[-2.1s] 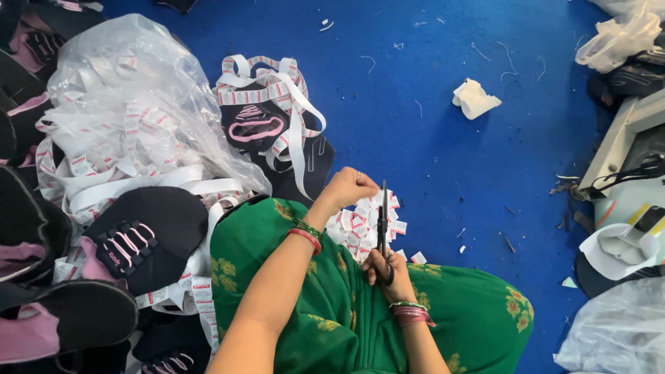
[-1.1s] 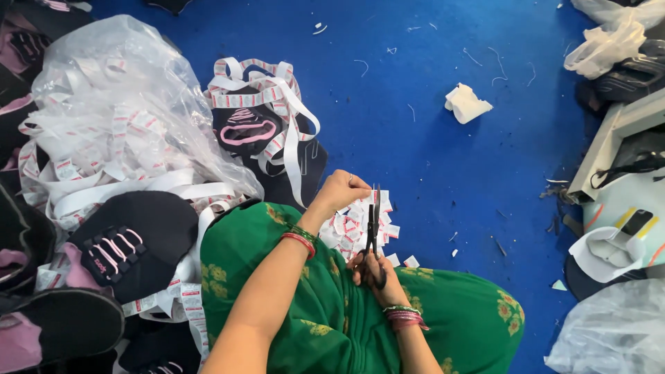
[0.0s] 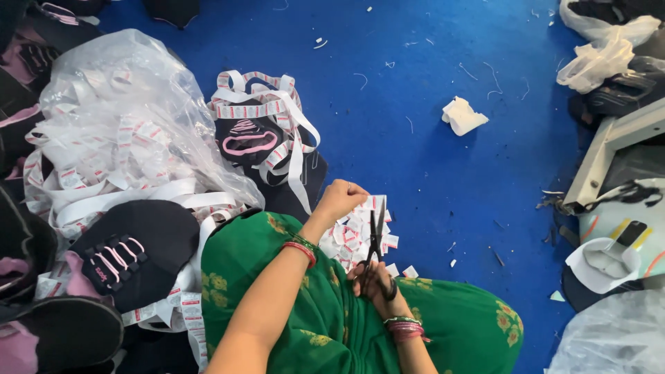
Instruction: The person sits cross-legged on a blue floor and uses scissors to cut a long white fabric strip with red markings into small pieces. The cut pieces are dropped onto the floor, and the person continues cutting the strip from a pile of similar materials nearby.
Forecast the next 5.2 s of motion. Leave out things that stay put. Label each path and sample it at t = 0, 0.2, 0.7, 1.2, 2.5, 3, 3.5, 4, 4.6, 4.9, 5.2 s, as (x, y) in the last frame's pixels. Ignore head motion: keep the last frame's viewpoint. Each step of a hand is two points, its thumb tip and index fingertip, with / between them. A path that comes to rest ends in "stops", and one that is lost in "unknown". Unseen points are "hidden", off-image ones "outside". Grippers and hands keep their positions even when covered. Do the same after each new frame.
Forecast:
black scissors: (375, 246) (373, 247) (393, 248) (384, 247) (409, 243) (375, 243) (414, 244) (376, 245) (374, 243) (377, 241) (416, 242)
long white fabric strip with red markings: (296, 156) (298, 158) (297, 166) (301, 164) (303, 157) (308, 161) stops
left hand: (364, 196)/(367, 195) (367, 202)/(367, 201) (376, 246)/(375, 245) (359, 196)/(359, 194) (367, 216)/(368, 212) (369, 201)/(370, 200) (377, 245)/(378, 241) (369, 199)/(369, 198) (368, 205)/(370, 201) (369, 204)/(371, 202) (371, 235)/(372, 231)
right hand: (384, 262)/(357, 271) (373, 263)/(355, 275) (382, 263)/(372, 271) (393, 259)/(365, 269) (403, 250)/(384, 258) (373, 260)/(360, 272) (394, 252)/(389, 257) (381, 259)/(358, 271) (371, 260)/(358, 271) (367, 262)/(363, 271) (400, 248)/(389, 254)

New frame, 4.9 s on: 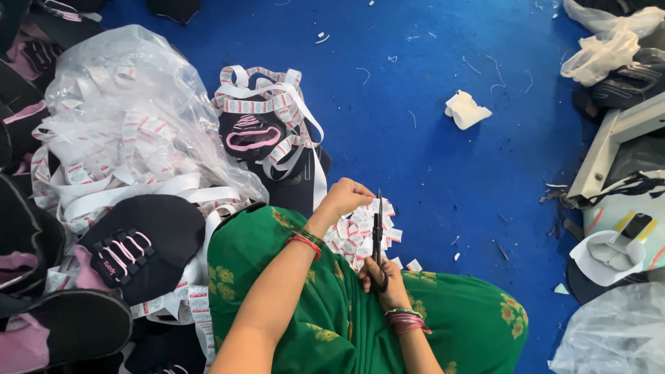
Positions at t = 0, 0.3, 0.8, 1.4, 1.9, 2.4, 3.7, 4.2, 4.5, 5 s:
black scissors: (378, 239) (418, 239) (375, 241) (419, 241) (377, 242) (380, 242) (378, 242) (393, 239) (407, 241) (378, 239)
long white fabric strip with red markings: (315, 156) (310, 155) (297, 150) (295, 151) (298, 152) (298, 152) (288, 154) (286, 154) (284, 152) (288, 157)
left hand: (371, 202)/(372, 199) (373, 233)/(373, 229) (371, 201)/(369, 200) (373, 230)/(373, 226) (371, 202)/(371, 201) (372, 208)/(371, 206) (369, 203)/(374, 200) (378, 223)/(380, 221) (370, 210)/(371, 207) (372, 204)/(374, 203)
right hand: (369, 260)/(365, 269) (402, 245)/(391, 251) (378, 258)/(358, 270) (402, 248)/(394, 251) (376, 260)/(356, 274) (369, 262)/(365, 272) (378, 260)/(360, 272) (387, 252)/(372, 259) (409, 250)/(382, 257) (375, 258)/(359, 269)

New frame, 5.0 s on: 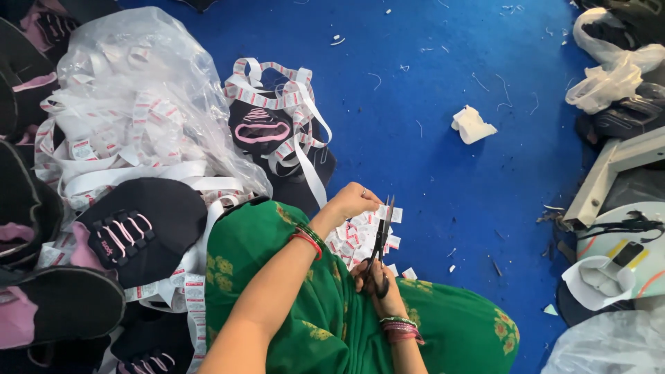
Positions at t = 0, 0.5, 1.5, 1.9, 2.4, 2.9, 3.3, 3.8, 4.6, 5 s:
black scissors: (381, 241) (395, 244) (374, 248) (377, 245) (412, 246) (380, 247) (379, 247) (404, 247) (390, 248) (389, 250)
left hand: (378, 207)/(380, 205) (377, 227)/(379, 224) (374, 202)/(373, 202) (378, 206)/(376, 207) (385, 248)/(384, 245) (378, 204)/(375, 204) (378, 208)/(378, 206) (372, 217)/(369, 215) (380, 234)/(380, 230) (373, 206)/(372, 204)
right hand: (378, 260)/(360, 270) (386, 256)/(370, 263) (369, 267)/(357, 270) (365, 266)/(358, 277) (392, 256)/(388, 261) (382, 265)/(360, 272) (369, 268)/(361, 280) (405, 258)/(378, 264) (384, 261)/(369, 268) (397, 262)/(368, 268)

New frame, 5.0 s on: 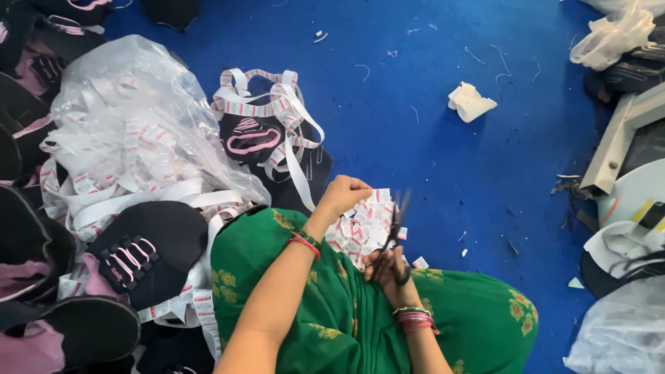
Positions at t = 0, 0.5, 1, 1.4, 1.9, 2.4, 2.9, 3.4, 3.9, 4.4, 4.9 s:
black scissors: (392, 237) (379, 236) (404, 233) (376, 240) (392, 236) (386, 238) (383, 235) (420, 231) (389, 236) (384, 234) (384, 233)
left hand: (370, 194)/(370, 193) (373, 197)/(371, 195) (368, 206)/(369, 203) (371, 195)/(369, 195) (380, 221)/(380, 218) (369, 190)/(368, 188) (374, 197)/(375, 195) (369, 199)/(368, 195) (372, 188)/(372, 187) (377, 198)/(379, 195) (378, 197)/(380, 194)
right hand: (401, 248)/(373, 257) (371, 258)/(366, 272) (405, 245)/(385, 252) (378, 255)/(358, 268) (387, 249)/(372, 258) (397, 253)/(367, 263) (374, 258)/(369, 271) (409, 242)/(393, 248) (392, 254)/(368, 261) (380, 255)/(367, 265) (375, 256)/(365, 268)

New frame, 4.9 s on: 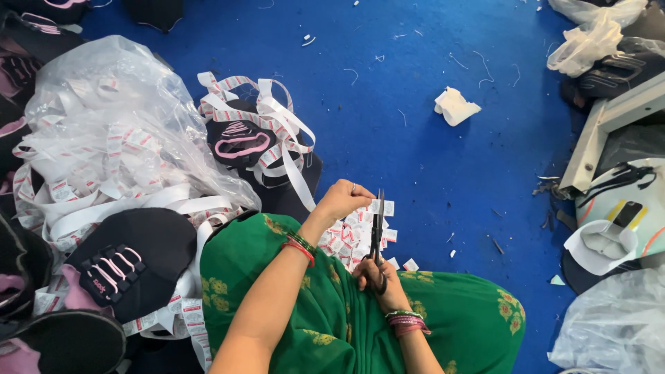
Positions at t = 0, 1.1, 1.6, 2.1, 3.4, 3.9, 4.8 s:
black scissors: (376, 238) (370, 245) (413, 239) (375, 243) (367, 240) (395, 236) (373, 244)
long white fabric strip with red markings: (287, 159) (282, 165) (290, 164) (282, 170) (285, 168) (295, 169) (294, 170)
left hand: (370, 202)/(372, 199) (366, 205)/(363, 204) (383, 249)/(379, 248) (363, 202)/(362, 201) (360, 201)/(360, 199) (373, 240)/(375, 236) (363, 198)/(362, 198)
right hand: (368, 260)/(358, 273) (368, 266)/(355, 277) (392, 250)/(388, 253) (382, 260)/(360, 272) (368, 259)/(352, 270) (382, 250)/(378, 258) (376, 261)/(358, 272)

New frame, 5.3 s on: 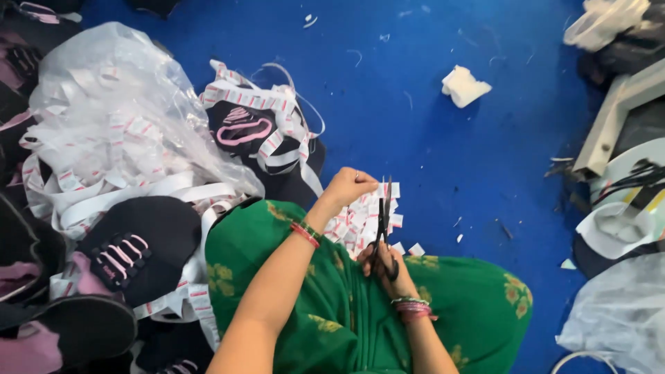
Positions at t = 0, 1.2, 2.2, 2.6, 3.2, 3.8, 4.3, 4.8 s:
black scissors: (382, 226) (388, 225) (407, 225) (372, 228) (416, 227) (392, 222) stops
long white fabric strip with red markings: (303, 156) (301, 157) (304, 157) (302, 156) (295, 150) (292, 147) stops
left hand: (376, 185)/(376, 185) (364, 177)/(363, 174) (364, 191)/(364, 189) (366, 187)/(362, 185) (378, 233)/(376, 229) (363, 179)/(361, 178) (365, 186)/(363, 183) (367, 198)/(366, 196)
right hand: (384, 244)/(367, 254) (397, 240)/(368, 251) (405, 231)/(386, 240) (371, 247)/(357, 257) (395, 237)/(393, 238) (390, 236)/(372, 245) (390, 235)/(372, 243) (384, 233)/(372, 241)

